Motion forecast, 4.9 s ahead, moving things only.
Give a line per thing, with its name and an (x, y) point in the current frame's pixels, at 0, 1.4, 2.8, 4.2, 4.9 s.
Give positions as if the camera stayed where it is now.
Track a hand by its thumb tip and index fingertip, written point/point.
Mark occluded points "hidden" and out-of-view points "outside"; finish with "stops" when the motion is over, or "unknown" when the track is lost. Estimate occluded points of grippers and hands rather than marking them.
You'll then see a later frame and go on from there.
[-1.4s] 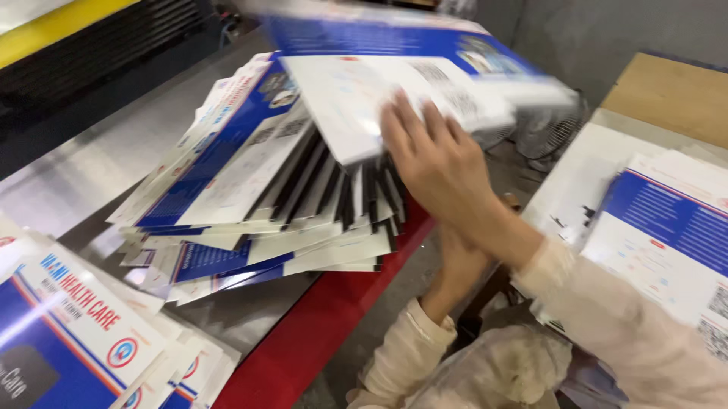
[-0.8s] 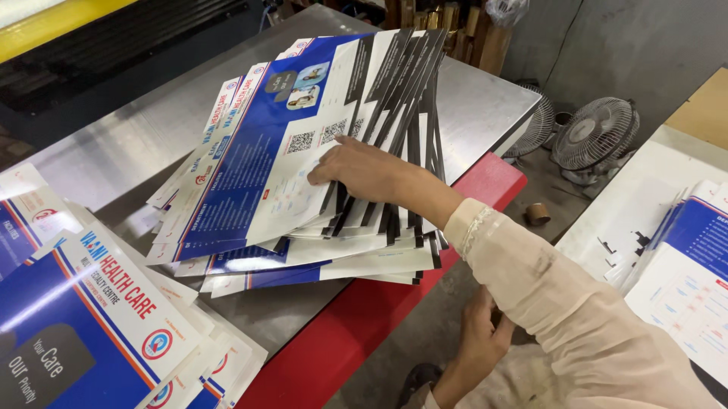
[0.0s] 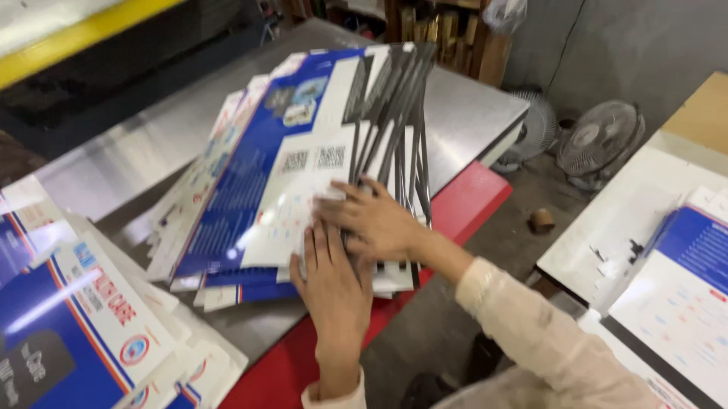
blue and white printed folder sheet: (279, 165) (476, 164) (476, 164) hidden hidden
left hand: (372, 244)/(326, 214) (590, 397)/(597, 386) outside (720, 355)/(706, 308) (716, 345)/outside
right hand: (347, 242)/(318, 204) outside/(666, 399) outside outside outside

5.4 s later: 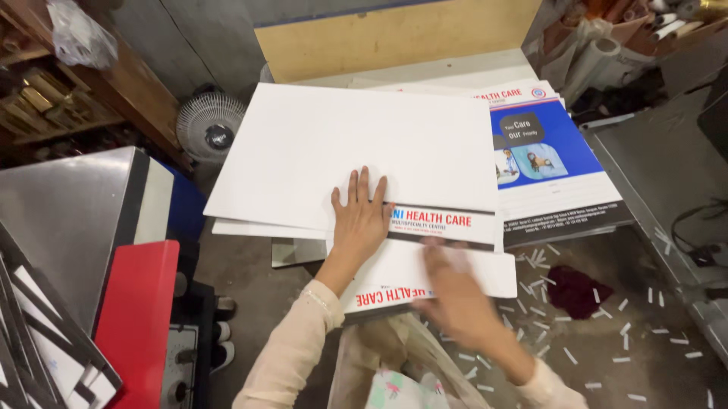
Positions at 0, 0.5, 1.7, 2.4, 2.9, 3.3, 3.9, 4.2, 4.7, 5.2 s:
blue and white printed folder sheet: (362, 157) (357, 157) (361, 153) (400, 103) (357, 135) (366, 138) (365, 149) stops
left hand: (391, 203)/(381, 177) (391, 204)/(381, 178) (360, 205)/(357, 192) (329, 174)/(325, 148) (382, 274)/(372, 237) (395, 280)/(368, 239) (376, 274)/(379, 257) (376, 278)/(380, 264) stops
right hand: (420, 299)/(435, 245) (462, 274)/(495, 229) (501, 231)/(499, 211) (417, 258)/(401, 255) (390, 269)/(387, 251) (393, 262)/(394, 248) (380, 276)/(375, 267) stops

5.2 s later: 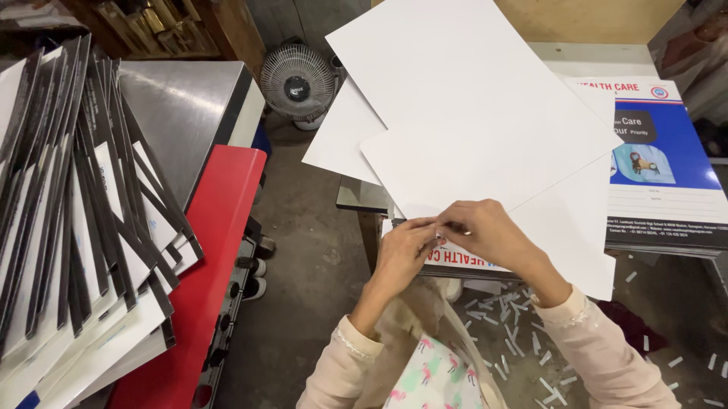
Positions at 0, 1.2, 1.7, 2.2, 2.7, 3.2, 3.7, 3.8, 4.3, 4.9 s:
blue and white printed folder sheet: (469, 108) (465, 115) (480, 144) (425, 140) (418, 136) (424, 131) (471, 142) (462, 144) (363, 38) outside
left hand: (434, 243)/(444, 231) (456, 236)/(445, 239) (436, 200)/(422, 166) (442, 198)/(426, 162) (437, 196)/(433, 166) (501, 223)/(517, 200) (500, 266)/(505, 216) (508, 267)/(517, 228) (317, 171)/(338, 171) (42, 368)/(15, 305)
right hand: (442, 233)/(440, 226) (493, 254)/(497, 245) (553, 239)/(557, 233) (542, 226)/(559, 222) (486, 243)/(534, 194) (499, 233)/(545, 186) (522, 269)/(528, 250) (530, 255)/(533, 249) (376, 251)/(404, 172) outside

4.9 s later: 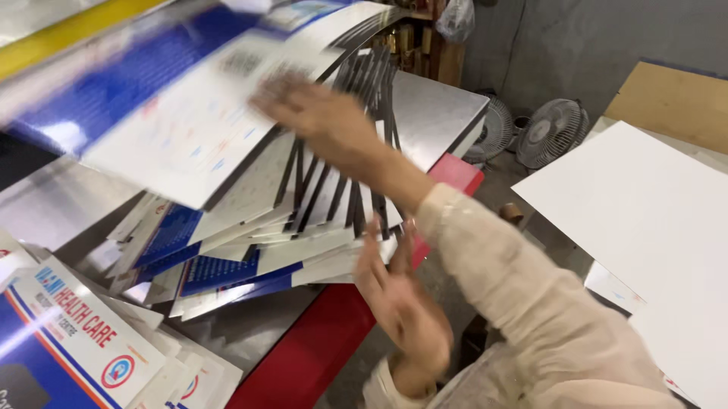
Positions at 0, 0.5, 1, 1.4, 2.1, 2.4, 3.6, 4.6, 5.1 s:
blue and white printed folder sheet: (210, 91) (255, 175) (377, 102) stops
blue and white printed folder sheet: (665, 233) (665, 233) (665, 233) outside outside outside outside outside outside
left hand: (399, 293)/(371, 236) (438, 326)/(437, 297) (517, 349)/(509, 316) outside/(641, 394) (698, 337)/(667, 312) (719, 339)/(718, 294) (676, 266)/(687, 237) (635, 345)/(687, 318) (670, 339)/(676, 333)
right hand: (306, 114)/(269, 105) (348, 169)/(307, 161) (599, 353)/(632, 286) outside/(688, 388) outside outside outside (703, 354)/(710, 346) (706, 353)/(709, 346)

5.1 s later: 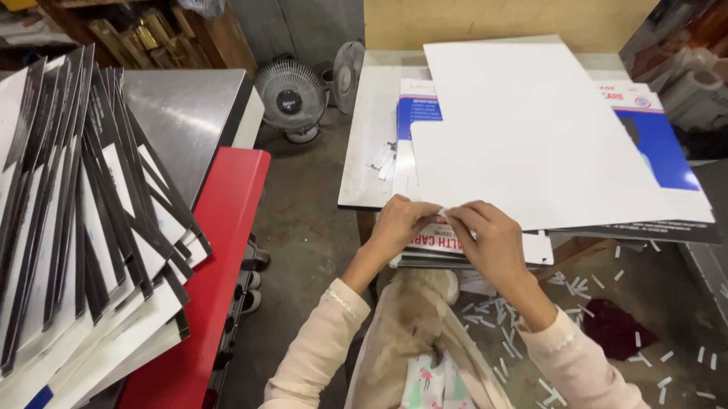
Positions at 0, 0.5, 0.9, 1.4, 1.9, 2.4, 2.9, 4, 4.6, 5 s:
blue and white printed folder sheet: (529, 142) (529, 130) (528, 134) (524, 136) (530, 135) (517, 136) (503, 141) (416, 156) (411, 154) (425, 152)
left hand: (439, 218)/(441, 211) (437, 221)/(444, 216) (437, 222)/(443, 214) (436, 219)/(439, 212) (435, 219)/(438, 212) (440, 214)/(435, 213) (477, 239)/(479, 217) (448, 211)/(444, 183) (510, 250)/(516, 220) (529, 257)/(521, 210)
right hand: (454, 218)/(453, 212) (445, 214)/(447, 211) (446, 217)/(448, 215) (448, 213)/(447, 207) (453, 215)/(460, 213) (496, 239)/(499, 230) (549, 260)/(553, 257) (469, 270)/(505, 206) (521, 251)/(554, 202) (572, 252)/(559, 224)

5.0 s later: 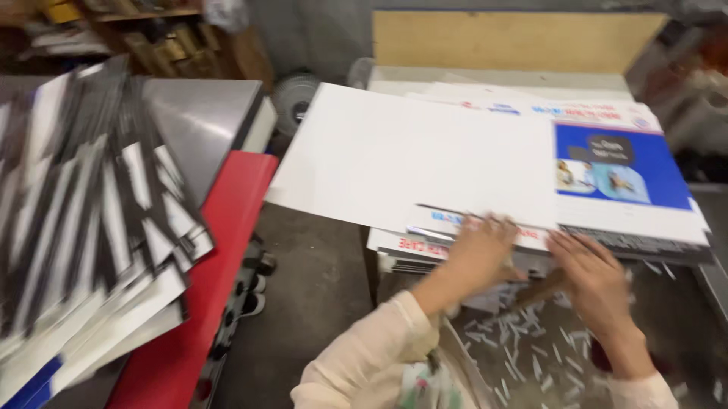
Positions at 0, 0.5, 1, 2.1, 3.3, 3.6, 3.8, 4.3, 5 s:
blue and white printed folder sheet: (421, 165) (412, 159) (174, 130) outside outside outside hidden hidden hidden
blue and white printed folder sheet: (586, 182) (586, 182) (586, 182) (586, 182) (566, 102) (374, 116) (420, 156) (401, 173) (448, 157)
left hand: (523, 272)/(516, 224) (433, 211)/(439, 186) (105, 256)/outside (83, 272)/(44, 277) (514, 254)/(522, 209) (453, 240)/(482, 212) (448, 247)/(460, 237) (450, 213)/(452, 185) (430, 212)/(431, 195)
right hand: (565, 268)/(552, 239) (481, 261)/(495, 231) (289, 191)/(277, 171) (120, 216)/(13, 210) (644, 251)/(601, 225) (537, 241)/(531, 234) (489, 259)/(504, 239) (463, 210)/(463, 187) (573, 294)/(561, 275)

